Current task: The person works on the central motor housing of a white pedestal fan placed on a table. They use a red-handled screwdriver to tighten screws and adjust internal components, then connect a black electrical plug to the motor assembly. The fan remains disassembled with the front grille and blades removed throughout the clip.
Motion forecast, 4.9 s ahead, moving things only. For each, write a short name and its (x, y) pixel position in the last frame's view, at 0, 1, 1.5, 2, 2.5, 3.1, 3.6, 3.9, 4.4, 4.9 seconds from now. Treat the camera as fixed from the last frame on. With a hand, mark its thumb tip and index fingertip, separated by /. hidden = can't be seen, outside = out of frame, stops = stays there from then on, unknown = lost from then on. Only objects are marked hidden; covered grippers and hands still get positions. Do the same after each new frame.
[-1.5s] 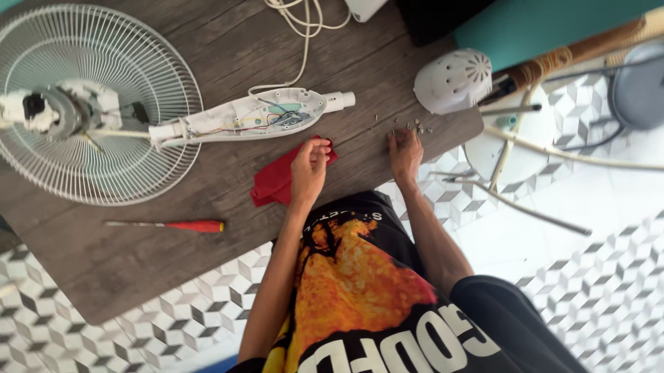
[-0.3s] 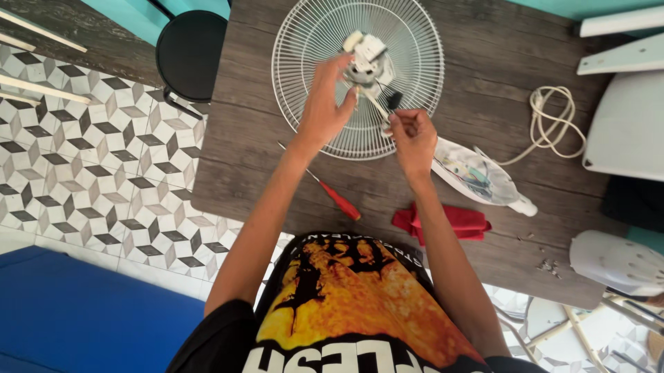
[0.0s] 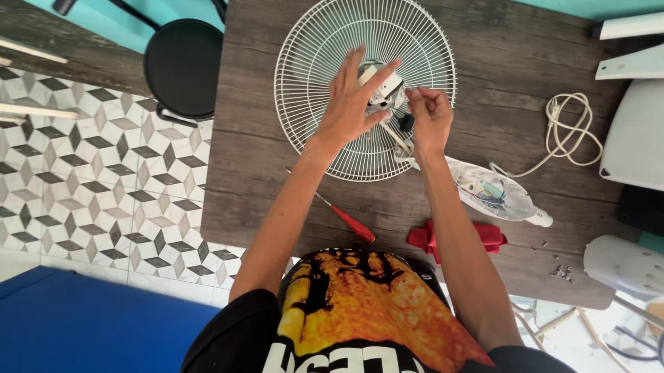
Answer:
small metal screw: (408, 90) (399, 92) (390, 97) (385, 99) (388, 97) (388, 94) (389, 97) (390, 96) stops
left hand: (389, 118)/(397, 63) (383, 111)/(394, 57) (379, 112)/(393, 58) (379, 114)/(393, 59) (382, 97)/(391, 61) (385, 93)/(390, 62) (385, 95)/(390, 62) (382, 97)/(391, 64) (383, 96)/(393, 65) (378, 112)/(391, 60)
right hand: (416, 92)/(418, 91) (401, 96)/(403, 94) (389, 100)/(395, 97) (386, 100)/(393, 99) (389, 99)/(398, 95) (386, 99)/(394, 88) (387, 102)/(397, 93) (387, 101)/(394, 96) (390, 96)/(390, 97) (391, 93)/(395, 95)

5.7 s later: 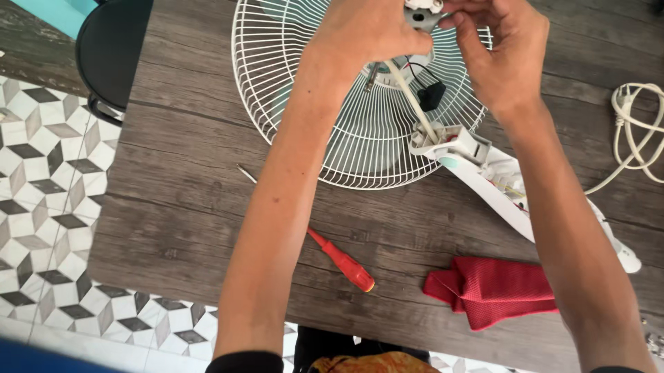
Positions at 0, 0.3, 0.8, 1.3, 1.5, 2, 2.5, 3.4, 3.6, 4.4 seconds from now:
red-handled screwdriver: (317, 238) (317, 238) (320, 240) (511, 228) outside outside outside outside hidden hidden
white fan head with motor, grille and neck: (392, 41) (390, 46) (388, 48) (400, 34) (398, 37) (401, 43) (402, 45) (401, 46) (401, 43) (407, 44)
left hand: (419, 42)/(405, 17) (414, 51)/(404, 15) (392, 78)/outside (405, 75)/outside (407, 83)/outside (410, 85)/outside (410, 85)/outside (409, 91)/(447, 4) stops
right hand: (458, 14)/(452, 3) (450, 34)/(451, 12) (332, 275)/(360, 241) (538, 239)/(532, 231) outside outside outside unknown

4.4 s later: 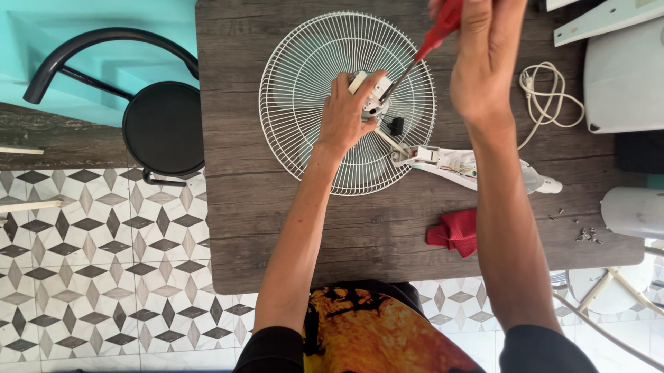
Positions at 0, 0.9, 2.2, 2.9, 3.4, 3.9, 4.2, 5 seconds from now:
red-handled screwdriver: (427, 46) (426, 58) (433, 44) (438, 45) (435, 26) (443, 17) (451, 38) (445, 53)
left hand: (375, 124)/(384, 75) (375, 123)/(381, 76) (374, 122)/(381, 76) (372, 116)/(374, 69) (380, 109)/(371, 70) stops
right hand: outside (455, 5)/outside outside outside outside outside outside outside

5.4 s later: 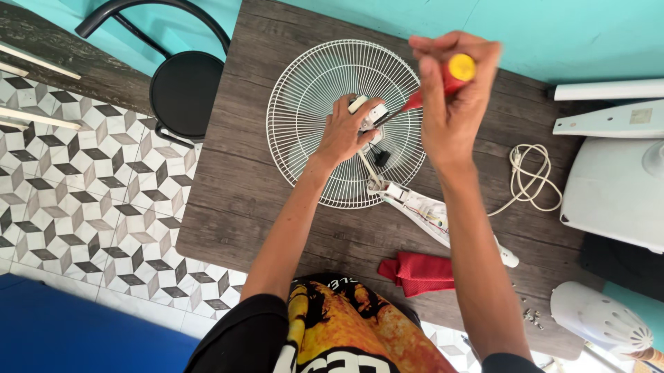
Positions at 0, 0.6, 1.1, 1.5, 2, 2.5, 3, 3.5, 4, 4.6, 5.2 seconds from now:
red-handled screwdriver: (414, 100) (415, 103) (420, 96) (417, 108) (418, 94) (420, 68) (431, 44) (452, 43) (460, 56) (436, 98) (409, 134)
white fan head with motor, grille and neck: (361, 122) (361, 123) (363, 124) (361, 128) (366, 128) (363, 120) (366, 112) (369, 110) (378, 112) (363, 125) (354, 137)
left hand: (378, 136)/(381, 104) (378, 136)/(381, 101) (371, 143)/(382, 101) (368, 144)/(384, 101) (373, 140)/(391, 91) (374, 138)/(389, 85) (373, 134)/(386, 82) (375, 135)/(387, 81) (384, 131)/(381, 77) (370, 138)/(340, 95) (370, 158)/(368, 105)
right hand: (430, 54)/(451, 51) (437, 62)/(461, 51) (448, 49)/(473, 26) (445, 69)/(467, 50) (463, 43)/(462, 36) (455, 16)/(446, 40) outside (481, 17)/(480, 10) (484, 16)/(502, 0) (463, 73)/(489, 58) (439, 120)/(474, 113)

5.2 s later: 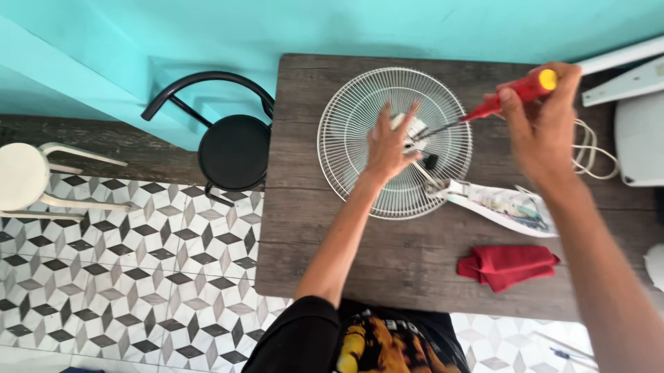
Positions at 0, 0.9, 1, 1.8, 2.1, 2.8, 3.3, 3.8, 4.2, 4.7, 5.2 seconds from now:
red-handled screwdriver: (480, 111) (494, 55) (491, 58) (484, 47) (461, 48) (440, 32) (444, 32) (445, 44) (444, 45) (459, 50) (491, 34)
white fan head with motor, grille and neck: (405, 140) (414, 115) (412, 117) (402, 118) (393, 117) (391, 114) (389, 105) (388, 111) (391, 106) stops
left hand: (423, 157)/(415, 108) (420, 136)/(410, 93) (420, 137)/(414, 94) (413, 137)/(413, 92) (405, 134)/(407, 91) (400, 131)/(411, 85) (397, 123)/(406, 75) (399, 128)/(406, 77) (399, 116)/(401, 100) (397, 113)/(400, 98) (398, 108)/(403, 99)
right hand: (508, 91)/(541, 78) (496, 40)/(500, 16) (493, 29)/(498, 12) outside (488, 11)/(502, 4) outside outside outside (471, 1)/outside (500, 5)/outside outside

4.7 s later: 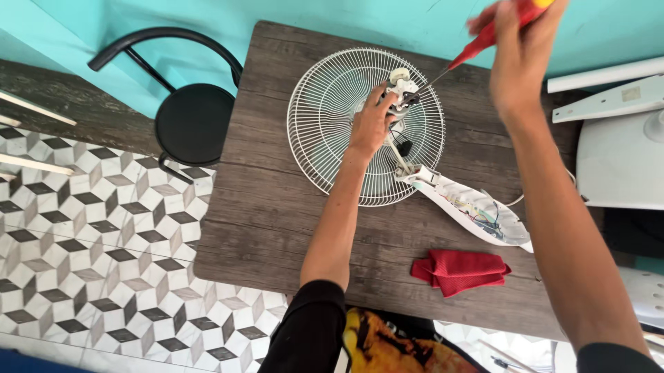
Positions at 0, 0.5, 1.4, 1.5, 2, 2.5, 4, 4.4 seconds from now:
red-handled screwdriver: (468, 52) (492, 44) (485, 35) (480, 39) (474, 86) (456, 91) (449, 92) (456, 97)
left hand: (391, 117)/(395, 102) (392, 113)/(398, 104) (390, 114)/(391, 106) (389, 113)/(392, 105) (384, 131)/(375, 105) (402, 103)/(386, 79) (399, 100)/(377, 80) (398, 99)/(376, 81)
right hand: (513, 9)/outside outside/(551, 10) outside/(541, 3) outside (501, 58)/(529, 49) (475, 63)/(509, 33) (464, 65)/(487, 54) (475, 69)/(497, 58)

